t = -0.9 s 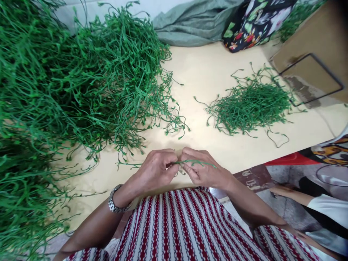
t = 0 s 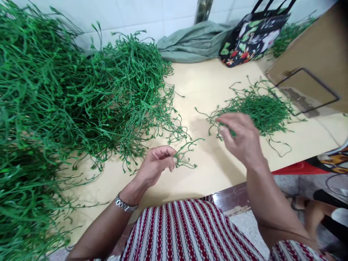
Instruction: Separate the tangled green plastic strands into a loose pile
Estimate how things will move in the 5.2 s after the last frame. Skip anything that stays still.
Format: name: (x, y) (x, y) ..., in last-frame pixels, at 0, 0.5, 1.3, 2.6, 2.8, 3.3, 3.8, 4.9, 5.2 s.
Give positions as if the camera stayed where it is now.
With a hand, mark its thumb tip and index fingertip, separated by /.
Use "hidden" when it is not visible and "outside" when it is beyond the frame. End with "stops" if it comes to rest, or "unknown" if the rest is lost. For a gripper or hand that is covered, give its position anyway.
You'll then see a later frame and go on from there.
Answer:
green plastic sprig: (177, 154) (180, 154) (178, 157) (183, 169) (188, 174) (185, 171) (187, 179) (172, 144) (174, 147)
left hand: (180, 160)/(176, 160) (182, 160)/(179, 158) (178, 163)/(175, 168) (181, 169)/(184, 178) (184, 176)/(184, 182) (181, 172)/(184, 178) (191, 183)/(182, 193) (177, 146)/(174, 152) (180, 149)/(176, 154)
right hand: (216, 131)/(213, 126) (180, 162)/(179, 161) (181, 166)/(180, 162) (185, 168)/(190, 178) (184, 172)/(193, 179) (186, 171)/(193, 180) (189, 184)/(193, 190) (206, 140)/(199, 134) (181, 157)/(176, 148)

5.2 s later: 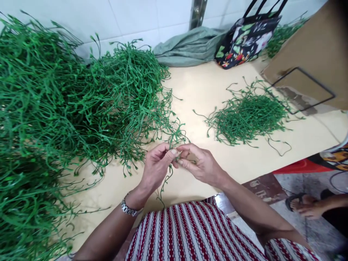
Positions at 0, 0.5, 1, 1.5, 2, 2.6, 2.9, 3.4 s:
green plastic sprig: (173, 149) (180, 158) (181, 168) (184, 174) (189, 181) (168, 152) (171, 149) (178, 154)
left hand: (179, 151)/(175, 156) (183, 164)/(180, 161) (182, 169)/(184, 173) (177, 172)/(185, 175) (177, 173)/(183, 178) (176, 157)/(175, 156) (182, 160)/(179, 160) (183, 161)/(179, 169)
right hand: (181, 160)/(176, 151) (183, 164)/(185, 167) (183, 172)/(187, 172) (187, 171)/(192, 176) (189, 174)/(193, 181) (231, 125)/(229, 118) (180, 166)/(177, 159) (185, 166)/(184, 173)

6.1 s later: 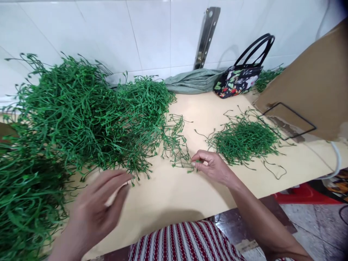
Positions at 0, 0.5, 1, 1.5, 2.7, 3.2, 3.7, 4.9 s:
tangled bunch of green plastic strands: (177, 143) (177, 149) (173, 148) (206, 127) (221, 130) (224, 134) hidden (181, 200)
right hand: (191, 165)/(192, 166) (197, 161)/(192, 161) (185, 139)/(180, 139) (219, 125)/(209, 124) (244, 121)/(242, 119) (274, 134)/(271, 134) unknown

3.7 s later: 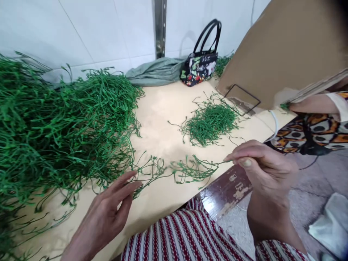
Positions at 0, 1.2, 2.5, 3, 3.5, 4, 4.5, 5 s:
tangled bunch of green plastic strands: hidden (153, 196) (166, 191) (163, 194) (167, 189) (160, 199) (154, 199) (155, 187)
left hand: (131, 192)/(142, 184) (150, 185)/(149, 189) (167, 173)/(172, 176) (169, 173)/(169, 175) (165, 172)/(169, 177) (169, 175)/(171, 178) (159, 175)/(159, 184) (165, 165)/(165, 163)

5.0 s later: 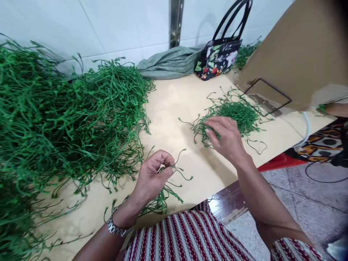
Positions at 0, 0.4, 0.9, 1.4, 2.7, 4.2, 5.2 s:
tangled bunch of green plastic strands: (163, 190) (164, 195) (171, 203) (162, 198) (170, 189) (158, 197) (168, 180)
left hand: (175, 167)/(174, 165) (173, 169)/(175, 170) (171, 175)/(176, 181) (175, 174)/(175, 180) (167, 172)/(171, 171) (168, 183)/(169, 192) (167, 176)/(167, 185)
right hand: (204, 133)/(200, 126) (174, 173)/(168, 164) (182, 173)/(184, 184) (188, 175)/(187, 178) (179, 169)/(178, 167) (193, 166)/(191, 171) (174, 177)/(181, 185)

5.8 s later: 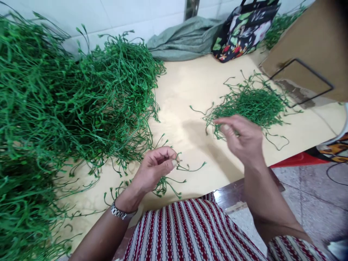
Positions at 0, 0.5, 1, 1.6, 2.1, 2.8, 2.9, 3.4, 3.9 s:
tangled bunch of green plastic strands: (165, 181) (166, 180) (167, 187) (165, 191) (172, 179) (174, 184) (174, 181) (178, 182) (168, 179)
short green plastic strand: hidden hidden hidden hidden hidden (200, 182) (194, 174) (186, 176) (201, 171)
left hand: (180, 162)/(176, 163) (178, 159)/(178, 160) (177, 165)/(180, 167) (179, 172)/(181, 179) (179, 172)/(185, 174) (185, 178)/(187, 185) (184, 171)/(186, 175) (184, 171)/(189, 174) (174, 167)/(174, 166)
right hand: (218, 129)/(211, 126) (198, 146)/(191, 140) (183, 171)/(183, 170) (183, 175)/(183, 175) (185, 173)/(186, 175) (193, 174)/(192, 179) (191, 165)/(189, 168) (183, 176)/(184, 176) (202, 169)/(199, 176)

